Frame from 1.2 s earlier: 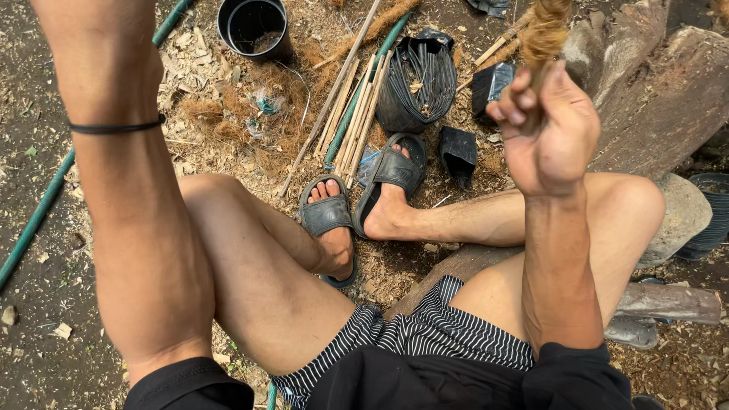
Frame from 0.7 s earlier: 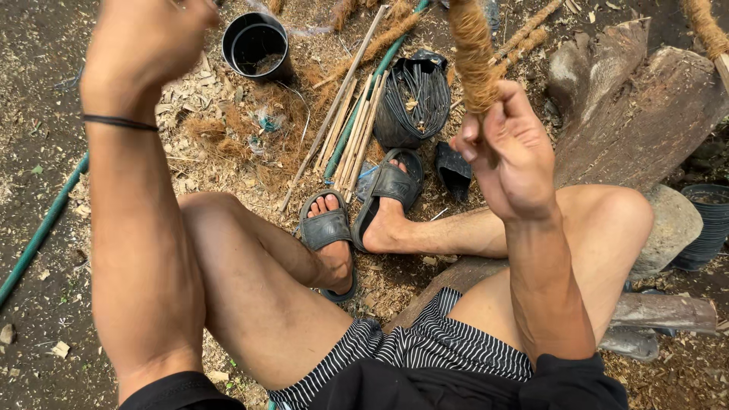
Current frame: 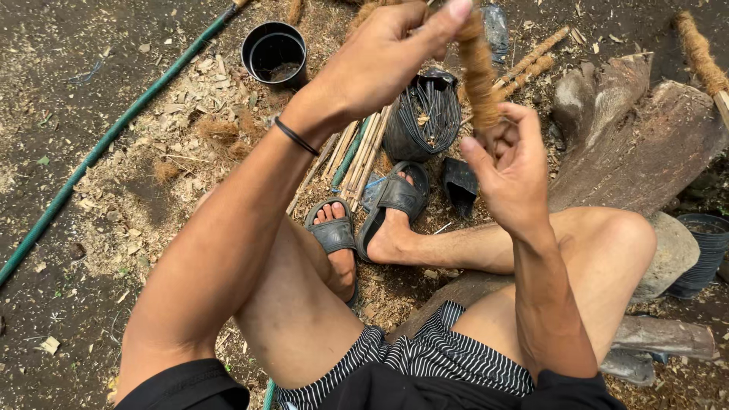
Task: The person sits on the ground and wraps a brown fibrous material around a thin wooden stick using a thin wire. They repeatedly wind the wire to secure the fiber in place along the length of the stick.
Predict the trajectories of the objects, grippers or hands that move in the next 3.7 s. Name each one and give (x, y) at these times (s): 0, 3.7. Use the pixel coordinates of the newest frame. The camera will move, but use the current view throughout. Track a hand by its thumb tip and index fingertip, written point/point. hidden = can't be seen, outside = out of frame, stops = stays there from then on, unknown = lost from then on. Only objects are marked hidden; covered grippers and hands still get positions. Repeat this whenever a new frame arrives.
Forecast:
fiber-wrapped wooden stick: (476, 63) (538, 46)
left hand: (453, 15)/(434, 51) outside
right hand: (472, 140)/(488, 120) (619, 121)/(592, 134)

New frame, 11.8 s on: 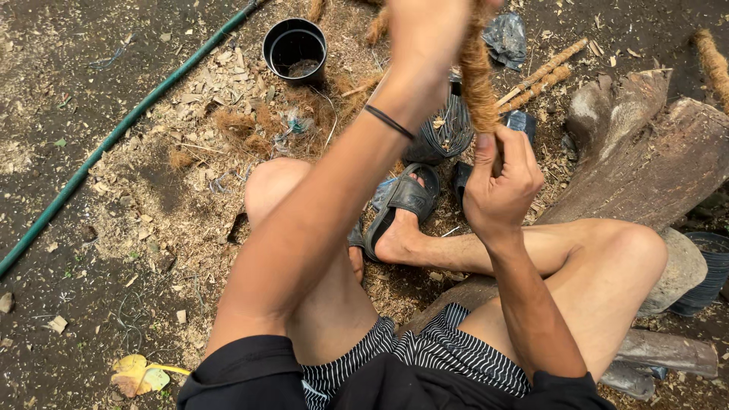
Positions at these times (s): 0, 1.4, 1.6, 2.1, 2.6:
fiber-wrapped wooden stick: (476, 63) (492, 70) (495, 67) (482, 85) (511, 79)
left hand: outside/(496, 9) (524, 22)/(507, 67) (539, 29)/(509, 71) outside/(475, 28) (536, 17)/(519, 55)
right hand: (487, 135)/(485, 145) (509, 134)/(493, 154) (507, 136)/(497, 160) (499, 137)/(479, 161) (509, 130)/(486, 149)

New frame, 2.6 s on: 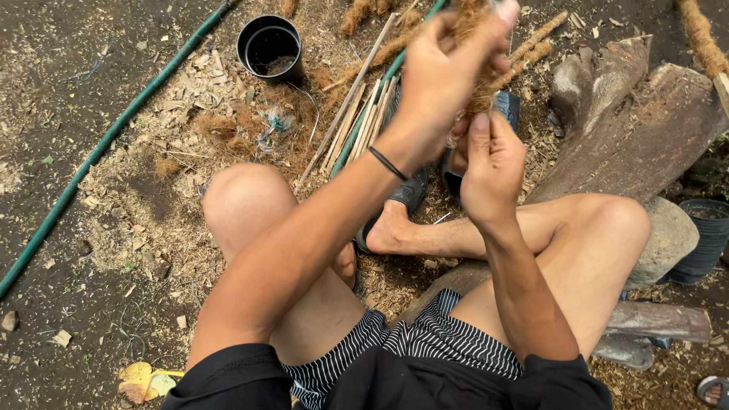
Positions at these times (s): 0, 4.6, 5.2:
fiber-wrapped wooden stick: (478, 63) hidden (449, 95)
right hand: (482, 115)/(462, 135) (432, 149)/(414, 173) (434, 140)/(423, 158)

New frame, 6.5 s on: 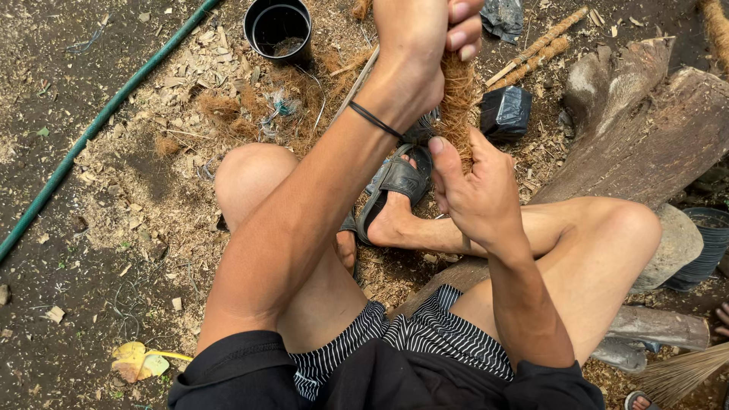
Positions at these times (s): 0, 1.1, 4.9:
fiber-wrapped wooden stick: (458, 85) (410, 69) hidden
right hand: (441, 143)/(434, 154) (440, 164)/(456, 130) (392, 192)/(391, 184)

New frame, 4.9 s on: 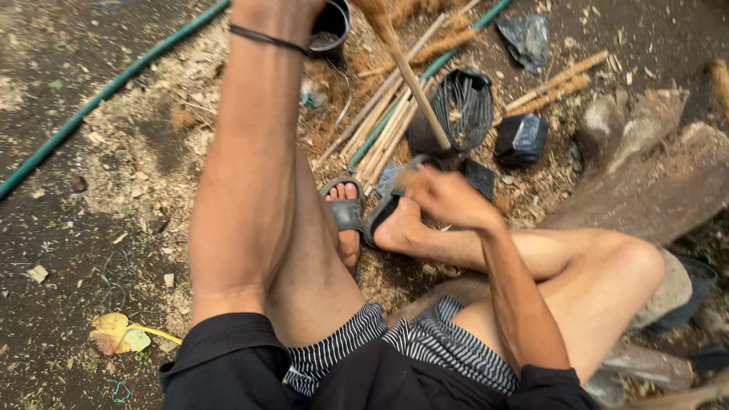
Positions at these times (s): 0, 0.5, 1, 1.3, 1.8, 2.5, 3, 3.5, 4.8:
fiber-wrapped wooden stick: hidden hidden (473, 32) (539, 45) (585, 65) (560, 50) (554, 50) (493, 65) (460, 56)
small strip of brown fiber: (412, 180) (549, 36) (538, 56) stops
right hand: (409, 198)/(408, 190) (523, 99)/(515, 88) (509, 170)/(504, 136) (553, 174)/(505, 161) (568, 194)/(529, 218) (530, 161)/(508, 164) (518, 165)/(500, 178) (500, 158)/(509, 143) (487, 155)/(491, 145)

